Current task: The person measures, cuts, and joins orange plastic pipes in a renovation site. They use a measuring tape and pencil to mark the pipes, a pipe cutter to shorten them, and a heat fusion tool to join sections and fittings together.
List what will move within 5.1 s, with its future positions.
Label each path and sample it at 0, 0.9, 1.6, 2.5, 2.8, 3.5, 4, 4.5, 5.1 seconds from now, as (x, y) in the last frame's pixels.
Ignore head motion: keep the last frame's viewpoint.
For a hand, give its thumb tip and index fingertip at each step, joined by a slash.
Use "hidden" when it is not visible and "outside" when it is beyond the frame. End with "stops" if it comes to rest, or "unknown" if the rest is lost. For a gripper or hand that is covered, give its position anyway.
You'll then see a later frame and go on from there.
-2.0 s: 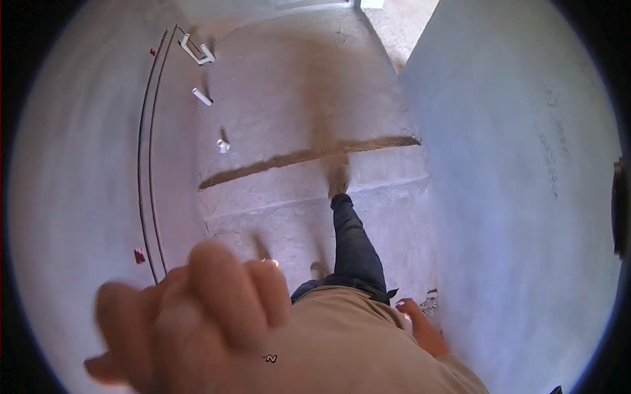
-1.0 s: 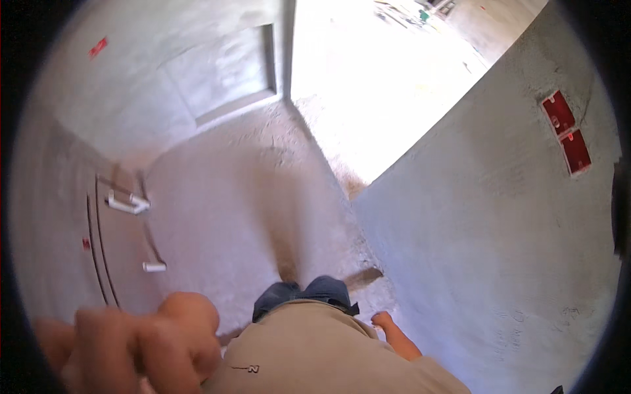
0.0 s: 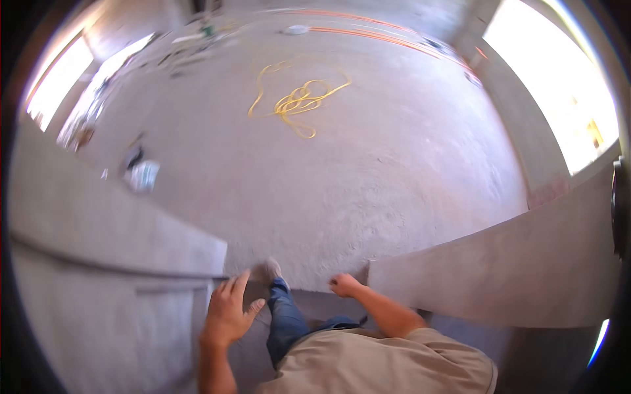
left hand: (259, 308)/(245, 276) (287, 159)/(283, 160) (327, 110)/(322, 112) (383, 73)/(378, 75) (401, 68)/(397, 71) (427, 52)/(424, 53) (422, 49)/(418, 50) (441, 42)/(439, 43) (450, 42)/(448, 43)
right hand: (336, 285)/(336, 283) (356, 238)/(357, 245) (405, 163)/(404, 168) (451, 109)/(450, 112) (454, 97)/(453, 100) (456, 92)/(455, 95) (462, 65)/(461, 68) (466, 75)/(465, 77) (476, 65)/(475, 67)

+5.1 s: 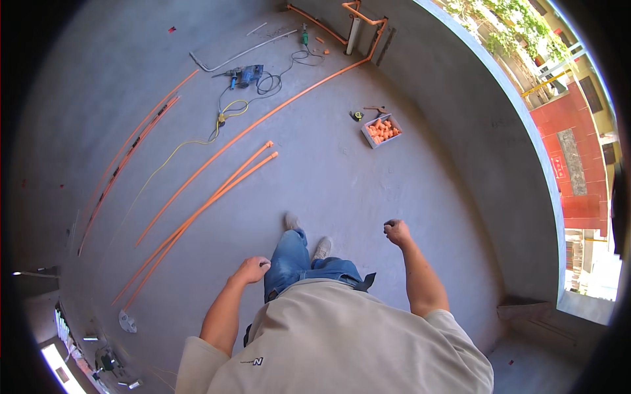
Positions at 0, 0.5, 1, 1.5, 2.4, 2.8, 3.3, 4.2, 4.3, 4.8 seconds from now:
orange pipe with elbow fitting: (200, 211) (200, 211) (200, 211) (200, 211) (224, 203) (261, 141) (301, 126) (302, 116) stops
left hand: (269, 262)/(268, 259) (296, 198)/(296, 197) (286, 181)/(287, 185) (304, 155)/(304, 162) (304, 177)/(299, 179) (299, 172)/(294, 173) (305, 174)/(299, 175) (314, 183)/(307, 184) stops
right hand: (386, 226)/(385, 226) (384, 196)/(384, 198) (367, 144)/(368, 147) (326, 98)/(327, 101) (278, 164)/(278, 165) (322, 111)/(324, 112) (322, 106)/(322, 108) (328, 100)/(328, 101) stops

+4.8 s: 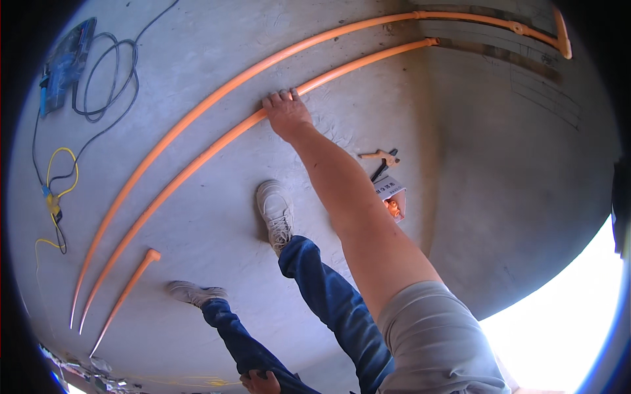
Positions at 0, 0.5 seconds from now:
left hand: (268, 372)/(258, 371) (244, 365)/(236, 362)
right hand: (274, 111)/(270, 101) (301, 258)/(298, 247)

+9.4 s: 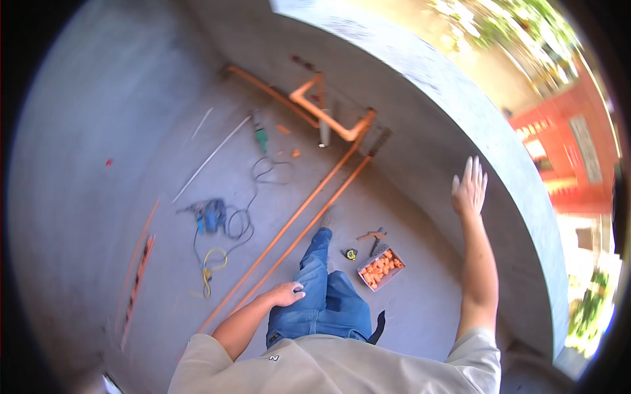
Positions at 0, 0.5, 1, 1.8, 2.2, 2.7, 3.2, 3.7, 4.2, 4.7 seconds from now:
plain orange pipe: (138, 246) (138, 246) (138, 246) (138, 246) (138, 246) (138, 246) (138, 246) (138, 246) (152, 267) (142, 288)
left hand: (304, 292)/(300, 285) (265, 363)/(265, 362) outside outside (177, 356)/(179, 353) (157, 344)/(160, 342) (133, 307)/(137, 308) (136, 289)/(137, 287) (132, 290)/(134, 287) (117, 274)/(115, 272)
right hand: (455, 178)/(468, 160) (367, 307)/(367, 304) (299, 312)/(301, 303) (219, 342)/(222, 339) (233, 329)/(240, 327) (175, 303)/(178, 299) (155, 252)/(158, 250) (149, 233)/(151, 230) (156, 238)/(157, 235) (112, 265)/(114, 264)

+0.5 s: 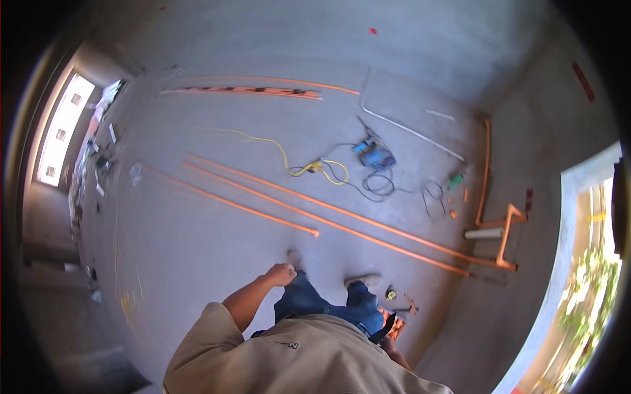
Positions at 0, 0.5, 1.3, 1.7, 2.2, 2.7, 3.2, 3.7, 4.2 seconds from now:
plain orange pipe: (276, 80) (276, 80) (276, 80) (276, 80) (276, 80) (276, 80) (276, 80) (287, 107) (267, 108)
left hand: (297, 271)/(293, 269) (223, 282)/(224, 283) (201, 221)/(202, 222) (235, 161)/(238, 162) (233, 132)/(235, 135) (260, 94)/(260, 99) (280, 94)/(279, 94) (275, 89)/(277, 90) (282, 67)/(283, 64)
right hand: (378, 334)/(375, 333) (361, 283)/(368, 280) (291, 211)/(294, 213) (310, 222)/(313, 228) (308, 149)/(313, 151) (337, 109)/(340, 112) (330, 91)/(332, 92) (328, 100)/(329, 100) (297, 61)/(298, 62)

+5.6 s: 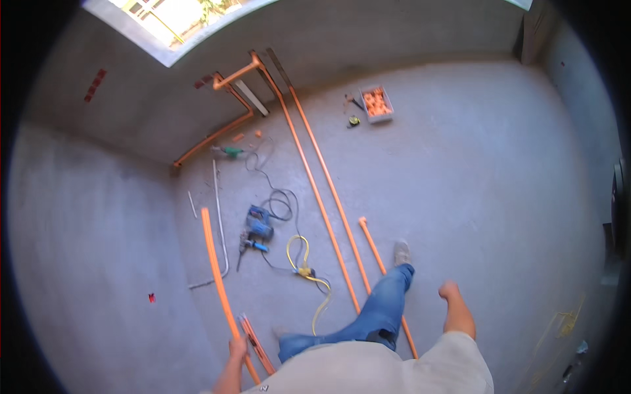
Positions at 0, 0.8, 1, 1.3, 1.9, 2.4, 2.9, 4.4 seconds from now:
plain orange pipe: (237, 340) (317, 232) (320, 211) (316, 218) (326, 199) (327, 179) (352, 174) (305, 165)
box of orange pipe fittings: (376, 103) (376, 103) (376, 103) (376, 103) (376, 103) (376, 103) (376, 103) (375, 82)
left hand: (247, 330)/(247, 337) (328, 199)/(326, 209) (325, 163)/(324, 174) (323, 151)/(321, 164) (323, 129)/(322, 138) (314, 115)/(313, 124) (330, 96)/(330, 105) (289, 115)/(287, 121)
right hand: (436, 281)/(439, 278) (458, 166)/(461, 166) (444, 131)/(445, 132) (409, 97)/(409, 99) (399, 78)/(403, 80) (368, 56)/(374, 59) (357, 68)/(359, 73) (343, 78)/(343, 78)

